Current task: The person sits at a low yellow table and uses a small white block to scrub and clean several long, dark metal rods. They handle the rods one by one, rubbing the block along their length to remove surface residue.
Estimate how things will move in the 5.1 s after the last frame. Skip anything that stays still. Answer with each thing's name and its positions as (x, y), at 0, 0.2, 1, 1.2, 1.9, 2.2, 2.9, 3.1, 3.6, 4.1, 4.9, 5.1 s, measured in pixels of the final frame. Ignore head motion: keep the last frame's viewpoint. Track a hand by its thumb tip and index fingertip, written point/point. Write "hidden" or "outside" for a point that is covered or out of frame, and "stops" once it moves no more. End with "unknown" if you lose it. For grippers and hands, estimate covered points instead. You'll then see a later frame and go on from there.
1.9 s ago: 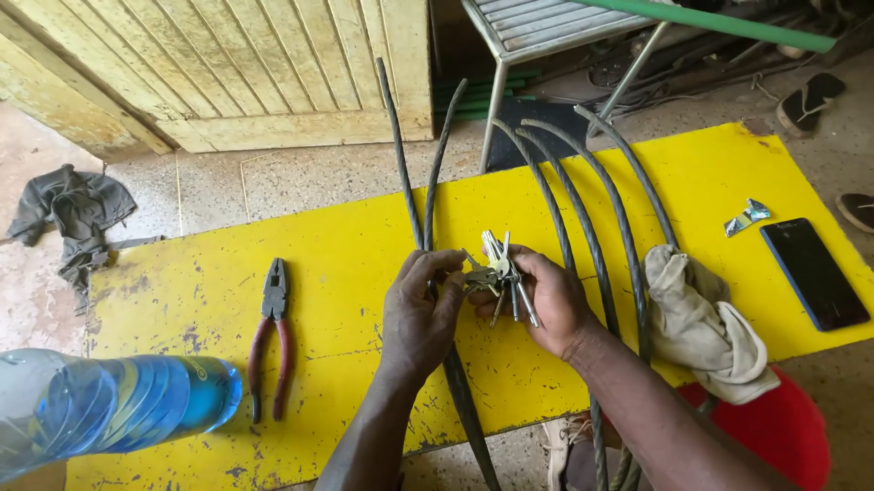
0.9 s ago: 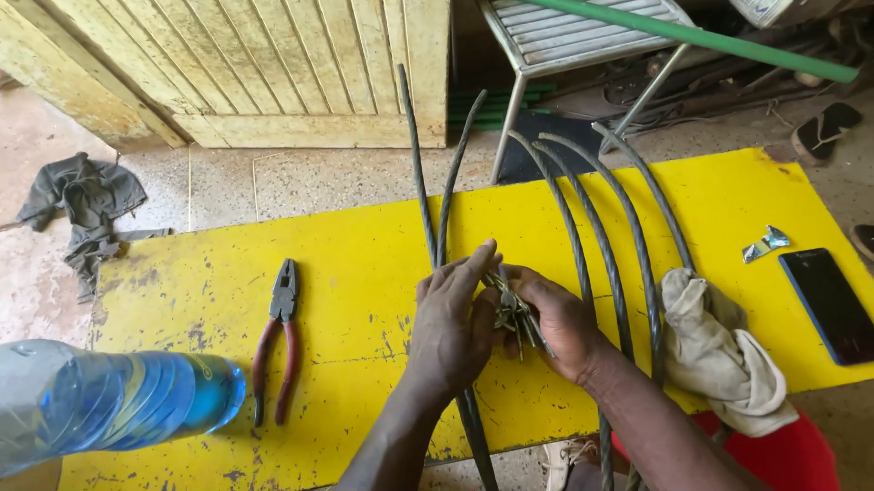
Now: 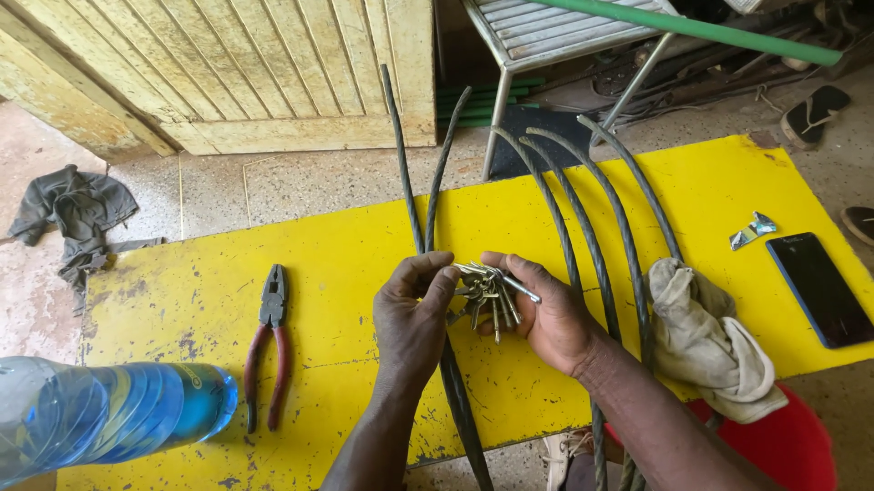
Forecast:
bunch of metal keys: (488, 289) (482, 295) (486, 293) (486, 293) (485, 293) (483, 286) (490, 291) (490, 296) (672, 214) hidden hidden hidden
curved dark grey twisted rod: (432, 273) (432, 273) (432, 273) (432, 273) (432, 273) (432, 273) (432, 273) (432, 273) (432, 273) (432, 273) (422, 289) (423, 289)
left hand: (453, 268)/(451, 252) (444, 262)/(444, 250) (447, 271)/(449, 249) (430, 262)/(443, 247) (452, 282)/(456, 250) (474, 291)/(460, 246) (475, 281)/(477, 267) (451, 268)/(468, 261) (408, 269)/(421, 260) (385, 272)/(385, 254) (426, 286)/(408, 254) (428, 279)/(407, 242)
right hand: (509, 263)/(479, 260) (502, 280)/(479, 264) (506, 277)/(486, 261) (508, 277)/(488, 259) (507, 277)/(489, 262) (495, 282)/(483, 253) (504, 290)/(492, 251) (507, 288)/(492, 252) (678, 221)/(710, 185) unknown

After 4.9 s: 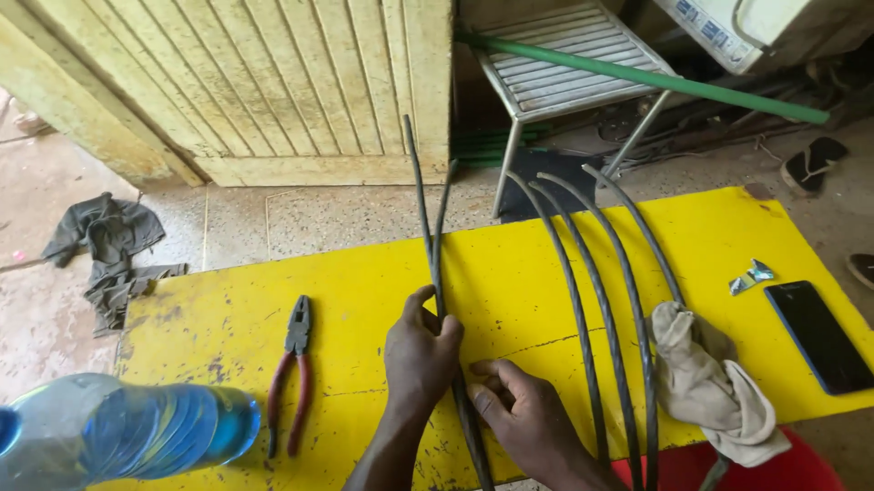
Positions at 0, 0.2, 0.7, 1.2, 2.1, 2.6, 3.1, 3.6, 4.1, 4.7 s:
curved dark grey twisted rod: (445, 321) (447, 321) (493, 310) (489, 249) (500, 305) (503, 315) (486, 315) (435, 304) outside (664, 309)
straight dark grey twisted rod: (437, 297) (438, 297) (433, 302) (434, 296) (434, 296) (434, 296) (434, 296) (434, 296) (434, 317) (427, 293)
left hand: (450, 318)/(433, 288) (452, 311)/(432, 276) (431, 292)/(445, 284) (455, 294)/(475, 284) (496, 315)/(498, 297) (491, 307)/(513, 305) (488, 313)/(504, 314) (399, 278)/(440, 291) (445, 314)/(431, 309) (435, 327)/(426, 302)
right hand: (472, 386)/(467, 368) (469, 386)/(462, 365) (498, 378)/(485, 335) (475, 412)/(485, 397) (495, 408)/(498, 422) (485, 439)/(504, 463) (477, 413)/(496, 431) (498, 434)/(487, 433) (775, 144)/(759, 107) (725, 265)/(717, 263)

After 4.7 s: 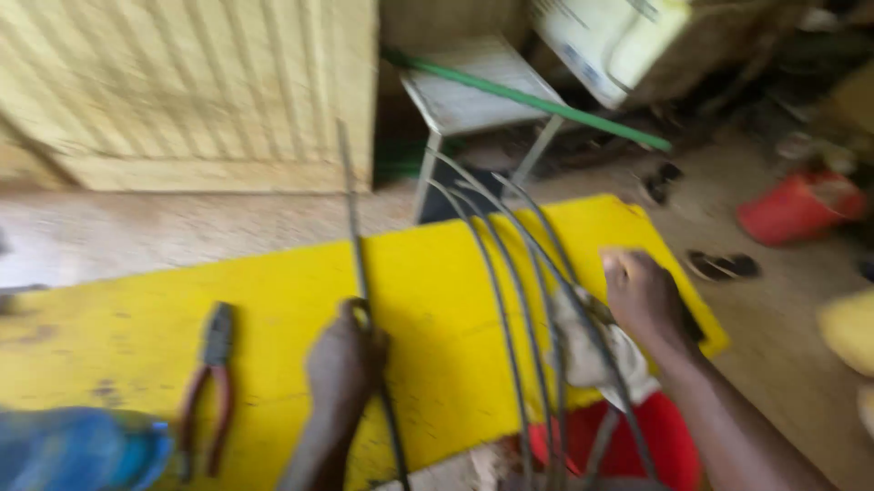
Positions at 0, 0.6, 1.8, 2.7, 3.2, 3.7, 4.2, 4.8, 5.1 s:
straight dark grey twisted rod: (366, 303) (374, 306) (374, 342) (437, 408) (425, 393) (431, 382) (427, 383) (421, 386) (420, 376)
small white and silver scraper block: (634, 269) (633, 267) outside outside (472, 362) (461, 338) (461, 332) (456, 333) (434, 315)
left hand: (375, 335)/(365, 312) (386, 326)/(368, 311) (364, 317)/(345, 293) (418, 371)/(395, 329) (438, 369)/(392, 331) (444, 363)/(431, 378) (431, 393)/(446, 388) (490, 429)/(458, 449) (490, 422)/(464, 451)
right hand: (615, 264)/(609, 263) (634, 268)/(634, 266) outside outside (485, 323)/(443, 347) (463, 337)/(458, 337) (463, 334)/(460, 335) (457, 340)/(452, 328) (441, 321)/(435, 311)

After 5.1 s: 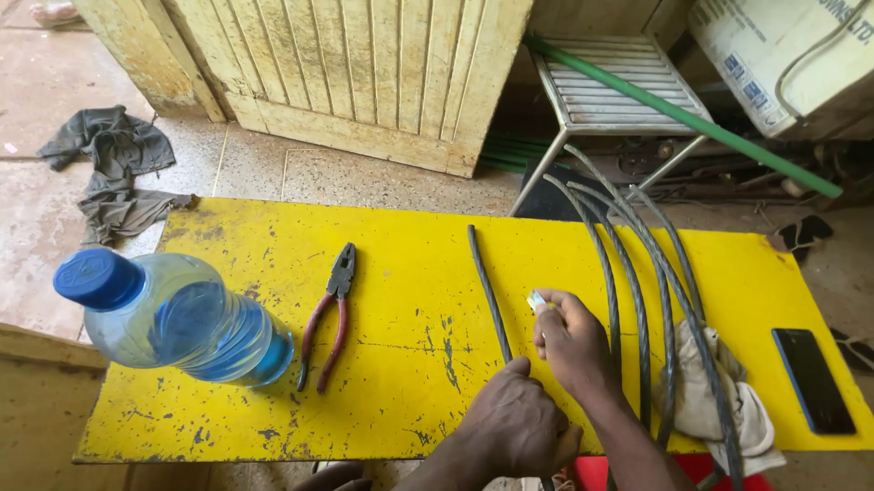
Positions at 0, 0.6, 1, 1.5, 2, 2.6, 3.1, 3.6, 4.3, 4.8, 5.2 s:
small white and silver scraper block: (537, 301) (480, 226) (480, 223) (479, 222) (478, 221) (474, 222) (476, 223) (478, 224) (477, 229) (478, 232) (480, 239)
right hand: (544, 309)/(534, 298) (482, 223)/(482, 216) (482, 221)/(483, 214) (480, 220)/(483, 213) (478, 221)/(481, 211) (475, 217)/(471, 218) (478, 221)/(476, 212) (479, 223)/(482, 211) (476, 229)/(479, 217) (478, 232)/(482, 219) (478, 241)/(484, 228)

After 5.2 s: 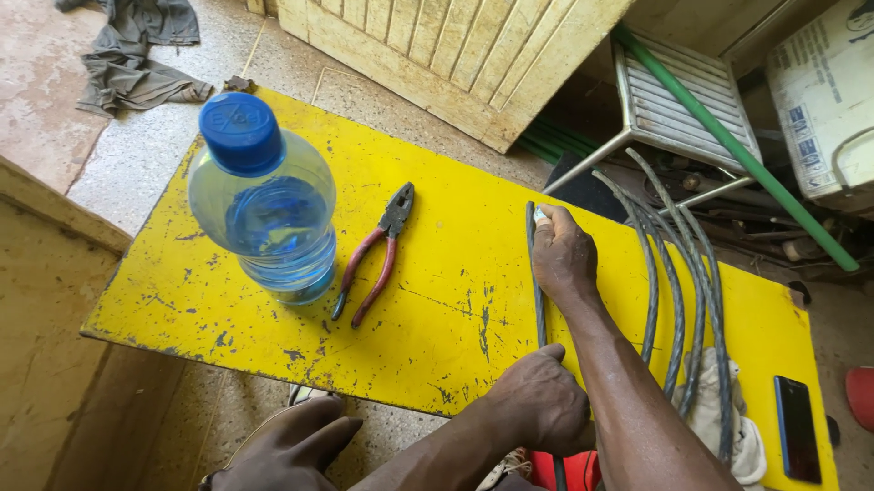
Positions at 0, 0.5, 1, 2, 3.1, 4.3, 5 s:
straight dark grey twisted rod: (542, 344) (542, 348) (542, 350) (544, 356) (543, 361) (541, 328) (541, 326)
small white and silver scraper block: (541, 215) (540, 228) (541, 233) (545, 261) (546, 282) (544, 211) (541, 222)
left hand: (605, 424)/(548, 430) (595, 421)/(551, 428) (596, 421)/(551, 430) (596, 414)/(563, 422) (582, 412)/(562, 421) (615, 454)/(549, 461) (612, 457)/(548, 456)
right hand: (542, 217)/(544, 205) (543, 228)/(543, 217) (540, 234)/(543, 222) (545, 266)/(545, 251) (548, 290)/(548, 273) (545, 212)/(545, 207) (540, 222)/(541, 219)

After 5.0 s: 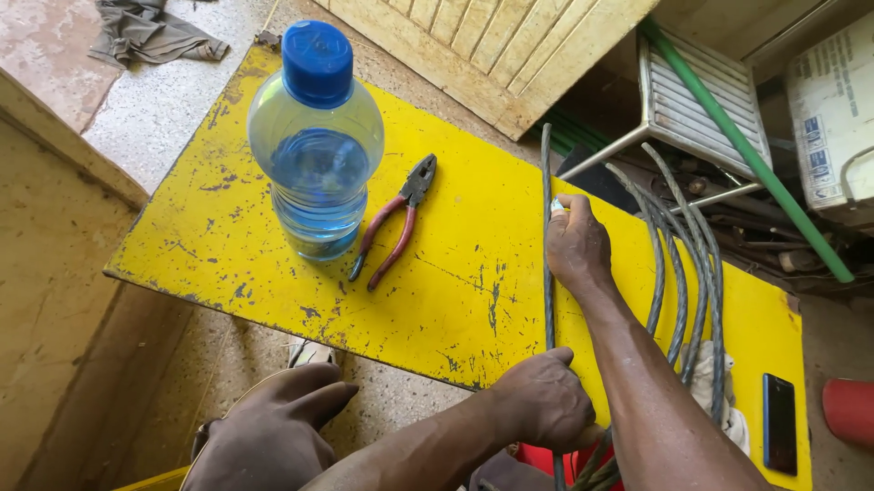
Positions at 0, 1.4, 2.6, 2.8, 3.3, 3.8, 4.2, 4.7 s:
straight dark grey twisted rod: (549, 307) (548, 316) (554, 315) (559, 301) (559, 288) (557, 291) stops
small white and silver scraper block: (557, 206) (556, 262) (562, 266) (571, 230) (569, 227) (567, 244) (567, 259) (565, 283)
left hand: (608, 434)/(546, 430) (605, 414)/(571, 420) (612, 445)/(560, 435) (623, 470)/(566, 449) (614, 442)/(557, 439) (609, 435)/(549, 438) (604, 434)/(551, 439) (606, 422)/(570, 434)
right hand: (556, 205)/(557, 204) (551, 271)/(557, 256) (561, 269)/(565, 261) (570, 230)/(571, 228) (565, 226)/(568, 224) (565, 247)/(569, 237) (563, 265)/(569, 252) (563, 291)/(567, 278)

